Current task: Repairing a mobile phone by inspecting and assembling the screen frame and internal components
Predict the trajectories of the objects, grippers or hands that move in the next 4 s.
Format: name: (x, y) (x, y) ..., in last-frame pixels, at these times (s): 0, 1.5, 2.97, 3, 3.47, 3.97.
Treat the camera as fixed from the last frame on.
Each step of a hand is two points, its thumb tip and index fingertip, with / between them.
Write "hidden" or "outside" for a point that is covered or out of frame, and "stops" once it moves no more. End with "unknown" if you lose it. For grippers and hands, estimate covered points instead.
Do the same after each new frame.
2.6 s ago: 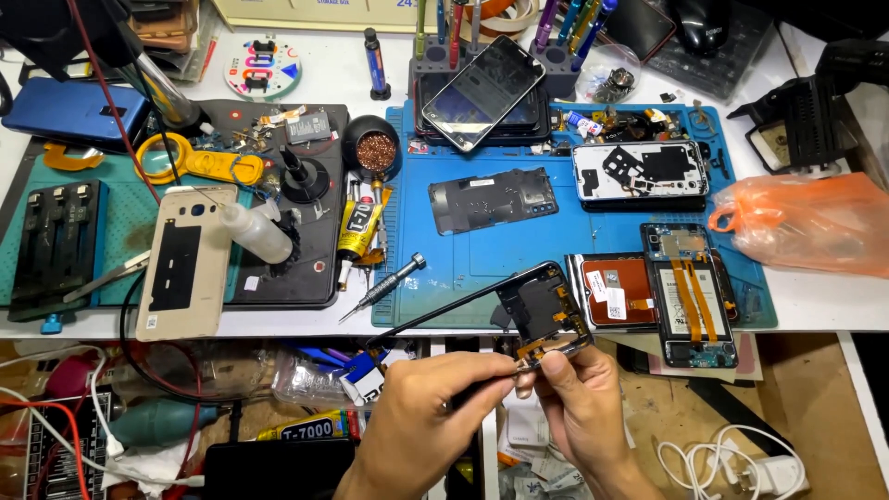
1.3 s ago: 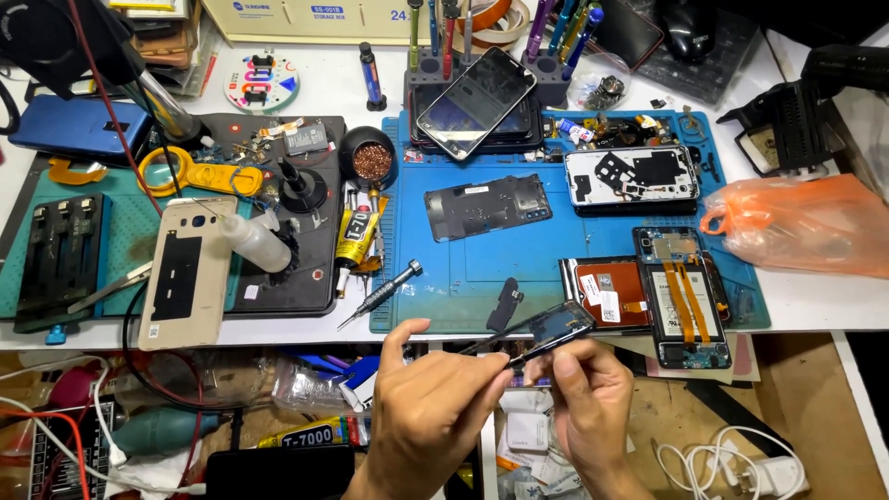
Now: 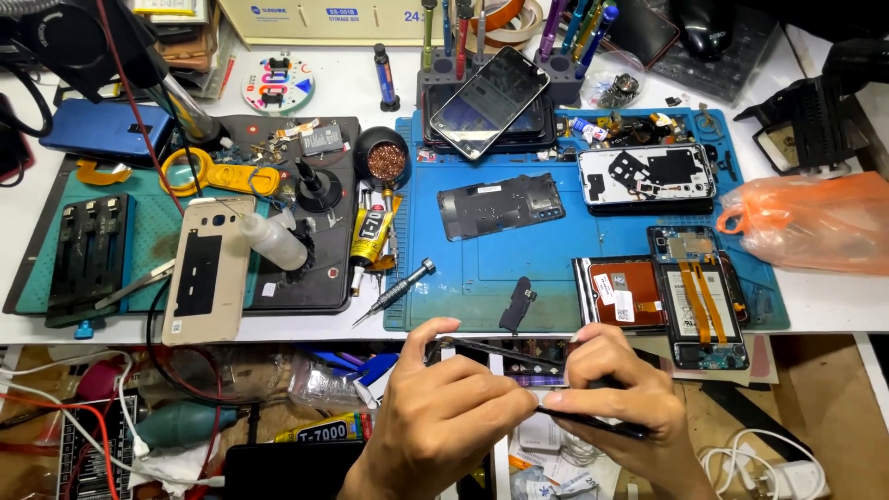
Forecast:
right hand: (558, 416)/(546, 402) (542, 403)/(531, 393) (541, 410)/(535, 397) stops

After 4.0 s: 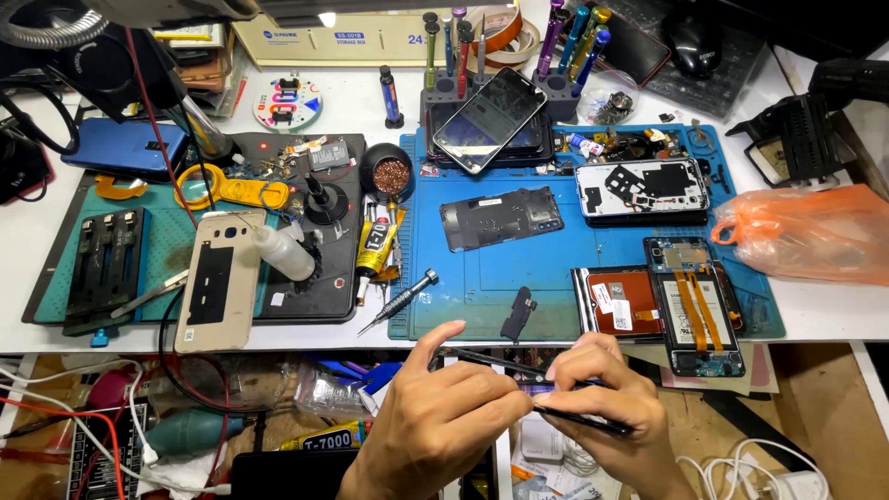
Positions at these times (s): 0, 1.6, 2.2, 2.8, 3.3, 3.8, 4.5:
black phone frame: (533, 385) hidden hidden (615, 404) (526, 398) (526, 395) (543, 415)

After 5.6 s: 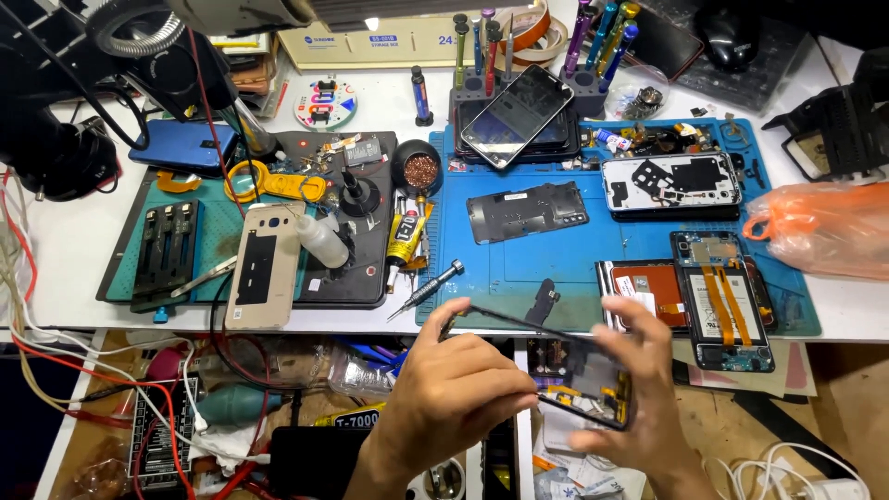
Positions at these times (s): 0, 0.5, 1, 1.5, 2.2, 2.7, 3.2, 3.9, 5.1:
black phone frame: (536, 361) (561, 339) (574, 345) (574, 350) (570, 344) (571, 341) (570, 342) (576, 339) (580, 346)
left hand: (536, 391)/(527, 390) (558, 375)/(555, 390) (571, 385)/(566, 391) (565, 383)/(567, 390) (573, 385)/(574, 391) (567, 374)/(559, 386) (560, 379)/(564, 384) (561, 377)/(571, 378) (570, 385)/(567, 394)
right hand: (572, 442)/(600, 331) (637, 364)/(610, 290) (646, 384)/(622, 307) (639, 392)/(627, 319) (638, 377)/(618, 311) (625, 378)/(616, 310) (630, 377)/(615, 310) (632, 380)/(630, 311) (634, 382)/(628, 315)

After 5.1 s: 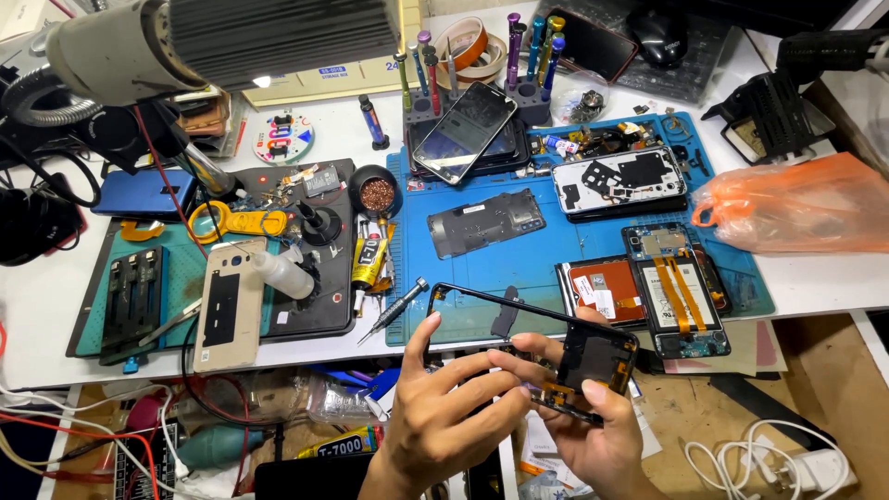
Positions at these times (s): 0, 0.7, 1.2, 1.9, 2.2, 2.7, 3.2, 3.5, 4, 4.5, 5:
black phone frame: (532, 351) (526, 411) (527, 414) (526, 398) (516, 418) (518, 440) (496, 389) (495, 394) (485, 390) (483, 373) (484, 356)
left hand: (518, 393)/(518, 401) (522, 437)/(523, 418) (525, 428)/(510, 419) (495, 414)/(503, 413) (469, 424)/(498, 405) (472, 434)/(493, 422) (496, 420)/(496, 425) (485, 418)/(498, 432) (494, 415)/(484, 433) (502, 417)/(489, 415) (494, 398)/(486, 398)
right hand: (588, 381)/(581, 315) (589, 457)/(584, 422) (595, 453)/(576, 418) (598, 428)/(586, 372) (596, 432)/(580, 406) (582, 420)/(555, 378) (547, 418)/(519, 383) (544, 433)/(518, 395) (533, 416)/(510, 381) (531, 401)/(511, 381) (525, 377)/(506, 358)

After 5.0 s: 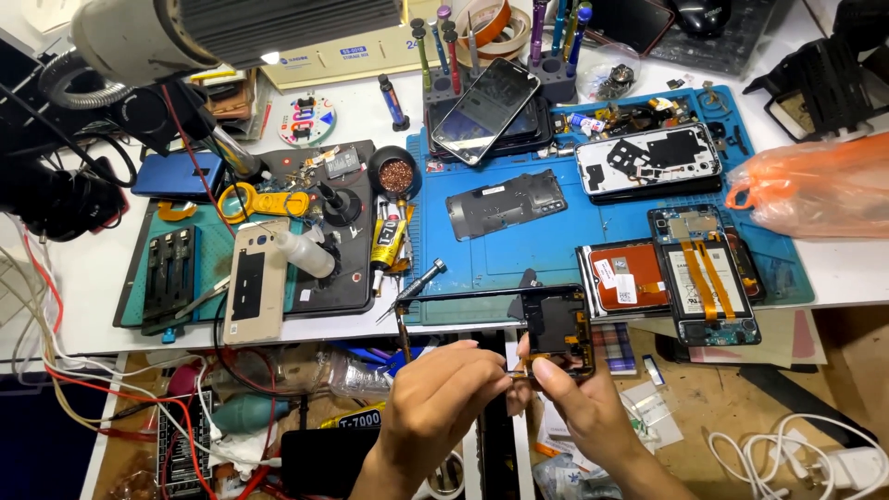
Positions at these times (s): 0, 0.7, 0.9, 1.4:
black phone frame: (497, 337) (498, 352) (506, 356) (515, 346)
left hand: (502, 378)/(495, 378) (510, 374)/(505, 379) (521, 373)/(513, 373) (538, 371)/(530, 354)
right hand: (540, 360)/(521, 341) (540, 364)/(518, 358) (552, 362)/(526, 362) (554, 357)/(533, 344)

